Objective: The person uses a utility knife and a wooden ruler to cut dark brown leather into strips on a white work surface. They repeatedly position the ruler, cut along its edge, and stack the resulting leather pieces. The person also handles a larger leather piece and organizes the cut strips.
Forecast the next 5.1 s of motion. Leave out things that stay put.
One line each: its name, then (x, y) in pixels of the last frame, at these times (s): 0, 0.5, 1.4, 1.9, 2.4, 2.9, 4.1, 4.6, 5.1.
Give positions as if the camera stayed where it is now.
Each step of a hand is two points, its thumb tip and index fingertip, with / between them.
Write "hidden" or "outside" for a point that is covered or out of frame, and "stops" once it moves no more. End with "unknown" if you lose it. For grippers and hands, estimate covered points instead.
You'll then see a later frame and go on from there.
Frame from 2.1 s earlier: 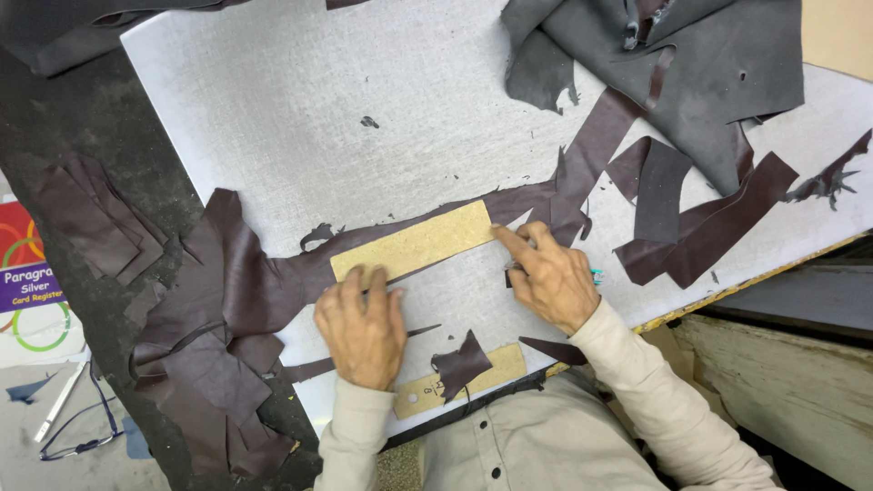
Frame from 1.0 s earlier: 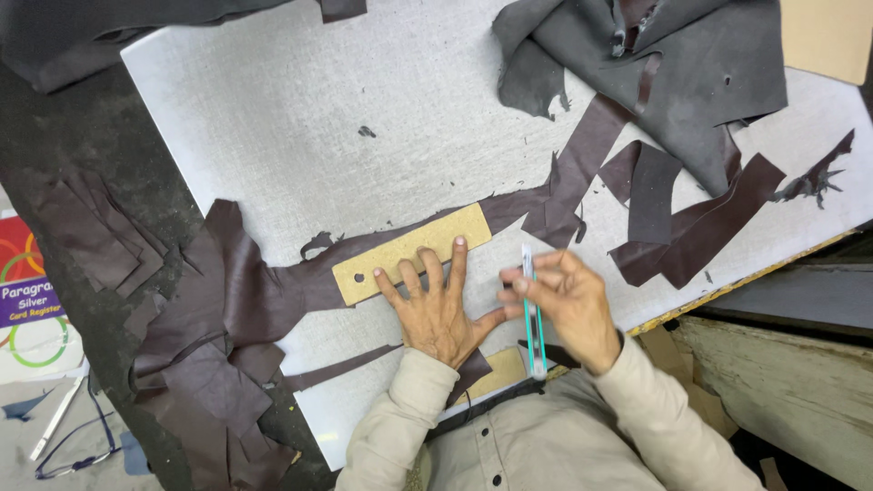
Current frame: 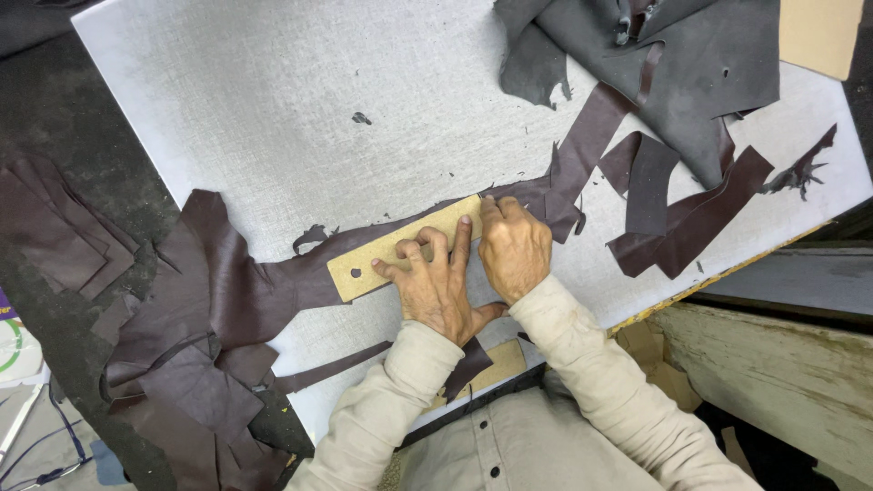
teal utility knife: hidden hidden (573, 276) (623, 265) (451, 269) (636, 189) (588, 175) (382, 315) (467, 316)
left hand: (501, 315)/(461, 222) (382, 261)/(420, 226) (371, 258)/(423, 229) (384, 253)/(432, 229) (406, 261)/(441, 224) (386, 263)/(436, 224) (473, 318)/(423, 253) (394, 232)/(452, 209) (415, 231)/(451, 215)
right hand: (493, 225)/(490, 202) (487, 264)/(480, 249) (499, 251)/(489, 221) (552, 251)/(537, 209) (385, 305)/(363, 295) (558, 211)/(534, 205) (562, 178)/(560, 163) (375, 327)/(373, 293) (370, 316)/(363, 296)

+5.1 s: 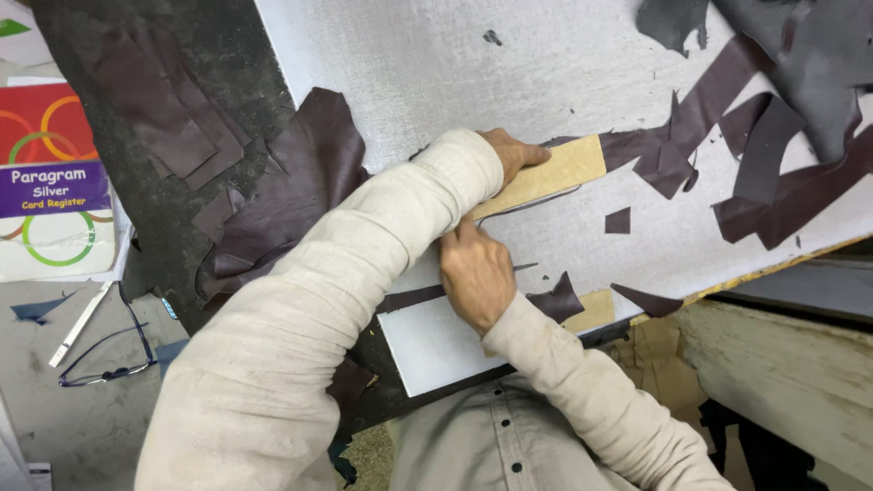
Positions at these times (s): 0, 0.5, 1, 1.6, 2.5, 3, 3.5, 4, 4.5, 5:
wooden ruler template with hole: (532, 177) (562, 239) (548, 254) stops
teal utility knife: (562, 262) (633, 274) (735, 191) (868, 162) (782, 84) outside outside (817, 221) (650, 240) (572, 151)
bunch of brown leather strips: (798, 195) (798, 195) (798, 195) (798, 195) (798, 195) (793, 200) (786, 212) (681, 235) (566, 260) (490, 188)
leather strip with grey underside: (764, 146) (764, 146) (764, 146) (745, 185) (728, 107) hidden hidden hidden hidden hidden
brown leather strip: (707, 102) (707, 102) (707, 102) (707, 102) (714, 157) hidden hidden hidden hidden hidden
left hand: (515, 170)/(549, 160) (498, 276)/(534, 242) (645, 139)/(624, 114) (729, 200)/(714, 185) (742, 117)/(745, 48) (774, 228)/(757, 196) (763, 241)/(740, 224) (747, 243)/(766, 219) (552, 282)/(538, 254) (423, 191)/(411, 187)
right hand: (454, 253)/(451, 232) (613, 268)/(627, 243) (729, 192)/(744, 179) (831, 155)/(824, 136) (769, 83)/(786, 65) outside (863, 184)/(870, 175) (786, 236)/(795, 177) (631, 258)/(623, 241) (549, 176)/(566, 145)

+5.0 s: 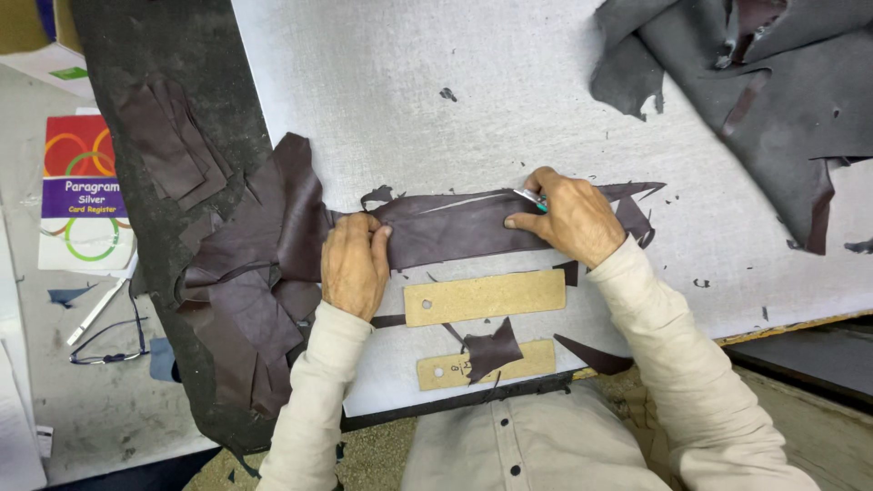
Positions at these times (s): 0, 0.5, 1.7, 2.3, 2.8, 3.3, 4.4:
wooden ruler template with hole: (484, 296) (484, 296) (485, 299) (677, 280) (717, 216) (437, 227) (442, 230)
teal utility knife: (535, 200) (726, 207) (562, 305) (724, 319) (770, 331) (515, 205) (538, 263)
large irregular brown leather piece: (289, 211) (289, 211) (424, 207) (596, 210) (438, 230) (419, 270) (419, 270)
bunch of brown leather strips: (457, 229) (630, 196) (476, 91) stops
left hand: (386, 228)/(375, 224) (388, 223)/(375, 218) (376, 215)/(328, 192) (588, 192)/(599, 148) (390, 286)/(362, 270) (385, 272)/(378, 253) (381, 282)/(376, 259)
right hand: (510, 222)/(532, 194) (677, 220)/(694, 224) (544, 313)/(543, 268) (691, 288)/(689, 279) (761, 277)/(768, 272) (491, 210)/(504, 190) (552, 262)/(529, 213)

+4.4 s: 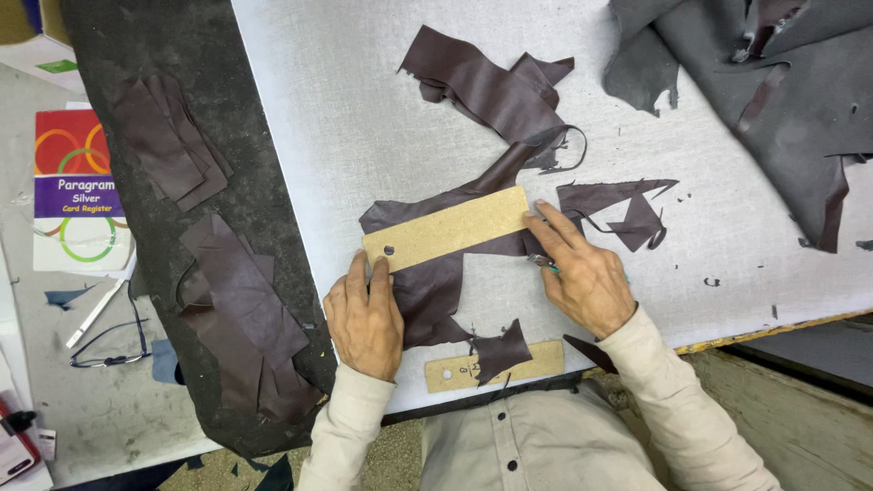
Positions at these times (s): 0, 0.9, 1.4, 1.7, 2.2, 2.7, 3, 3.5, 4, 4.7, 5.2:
wooden ruler template with hole: (447, 229) (445, 225) (441, 222) (447, 226) (455, 221) (450, 222) (486, 287) (451, 329) (463, 307) stops
teal utility knife: (546, 263) (471, 210) (709, 174) (550, 248) (490, 264) (644, 243) (582, 262) (539, 252) (512, 80) (541, 103) (504, 332)
bunch of brown leather strips: (484, 89) (484, 89) (484, 89) (484, 89) (484, 89) (484, 89) (484, 89) (484, 89) (480, 78) (479, 86) (436, 329)
brown leather offcut with curled tail: hidden hidden (490, 175) (490, 175) (490, 175) (490, 175) (490, 175) (490, 175) (469, 199) (403, 231) (403, 231)
left hand: (385, 282)/(380, 259) (521, 323)/(467, 255) (512, 318)/(470, 248) (441, 241)/(476, 221) (461, 235)/(487, 220) (435, 259)/(467, 217) (489, 343)/(505, 306) (436, 289)/(403, 260) (377, 256)/(357, 252) (398, 320)/(357, 294) (415, 360)/(454, 300)
right hand: (559, 261)/(537, 212) (395, 240)/(377, 224) (607, 181)/(601, 170) (479, 273)/(465, 258) (429, 294)/(419, 285) (630, 242)/(635, 229) (567, 260)/(570, 243) (519, 248)/(530, 217) (485, 86)/(512, 45) (509, 122)/(535, 117) (460, 347)/(439, 329)

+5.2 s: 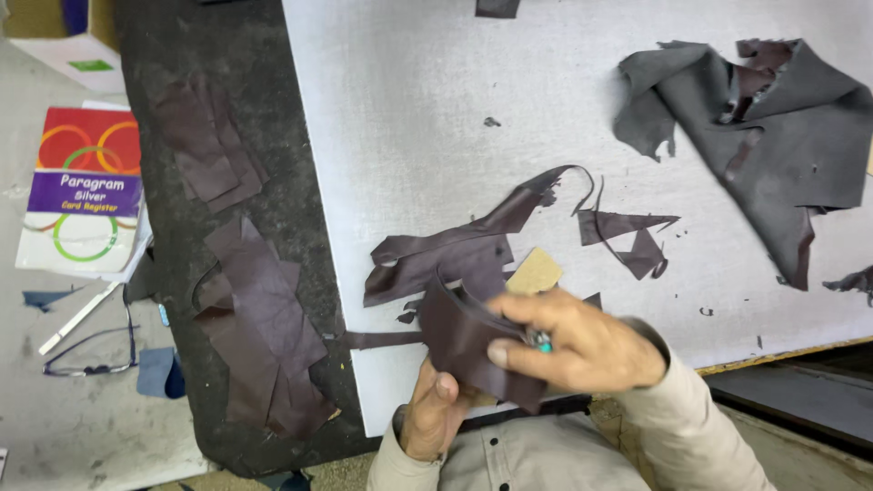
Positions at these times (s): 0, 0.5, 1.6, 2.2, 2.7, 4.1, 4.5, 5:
teal utility knife: (540, 341) (534, 349) (503, 244) (517, 279) (517, 368) (388, 318) (411, 331) (449, 354)
bunch of brown leather strips: (471, 338) (462, 357) (448, 258) (415, 326) hidden (341, 245) stops
left hand: (448, 369)/(479, 316) (415, 345)/(314, 303) (414, 292)/(395, 276) (347, 353)/(318, 307) (403, 433)/(423, 394) (313, 339)/(297, 319) (326, 361)/(302, 313) (327, 346)/(270, 309)
right hand: (498, 354)/(475, 338) (493, 363)/(484, 340) (476, 260)/(494, 213) (489, 297)/(479, 287) (472, 397)/(446, 331) (344, 327)/(343, 319) (373, 340)/(369, 322) (417, 328)/(405, 297)

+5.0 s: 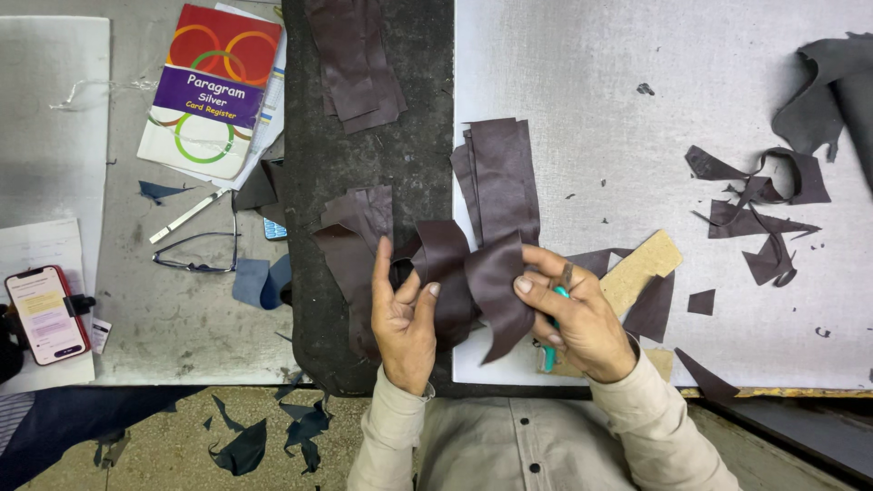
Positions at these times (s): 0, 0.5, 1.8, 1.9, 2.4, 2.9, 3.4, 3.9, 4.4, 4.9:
teal utility knife: (555, 321) (520, 305) (515, 304) (513, 308) (572, 271) (553, 205) (487, 305) (473, 313) (487, 308) (520, 322)
bunch of brown leather strips: (498, 180) (498, 180) (498, 180) (498, 180) (498, 180) (499, 202) stops
stack of brown leather strips: (355, 252) (355, 252) (355, 252) (355, 252) (355, 252) (355, 252) (358, 273) (361, 261) (395, 280) (406, 286)
left hand: (432, 287)/(384, 240) (433, 285)/(410, 246) (443, 292)/(414, 245) (450, 298)/(417, 248) (517, 316)/(481, 258) (508, 283)/(484, 248) (394, 295)/(338, 294) (396, 268)/(349, 270) (415, 280)/(398, 271) (396, 306)/(378, 293)
right hand: (527, 288)/(514, 256) (478, 298)/(483, 263) (482, 289)/(480, 248) (488, 291)/(492, 246) (529, 255)/(536, 213) (523, 188)/(536, 146) (467, 297)/(469, 267) (445, 309)/(449, 276) (439, 294)/(440, 273) (428, 324)/(430, 280)

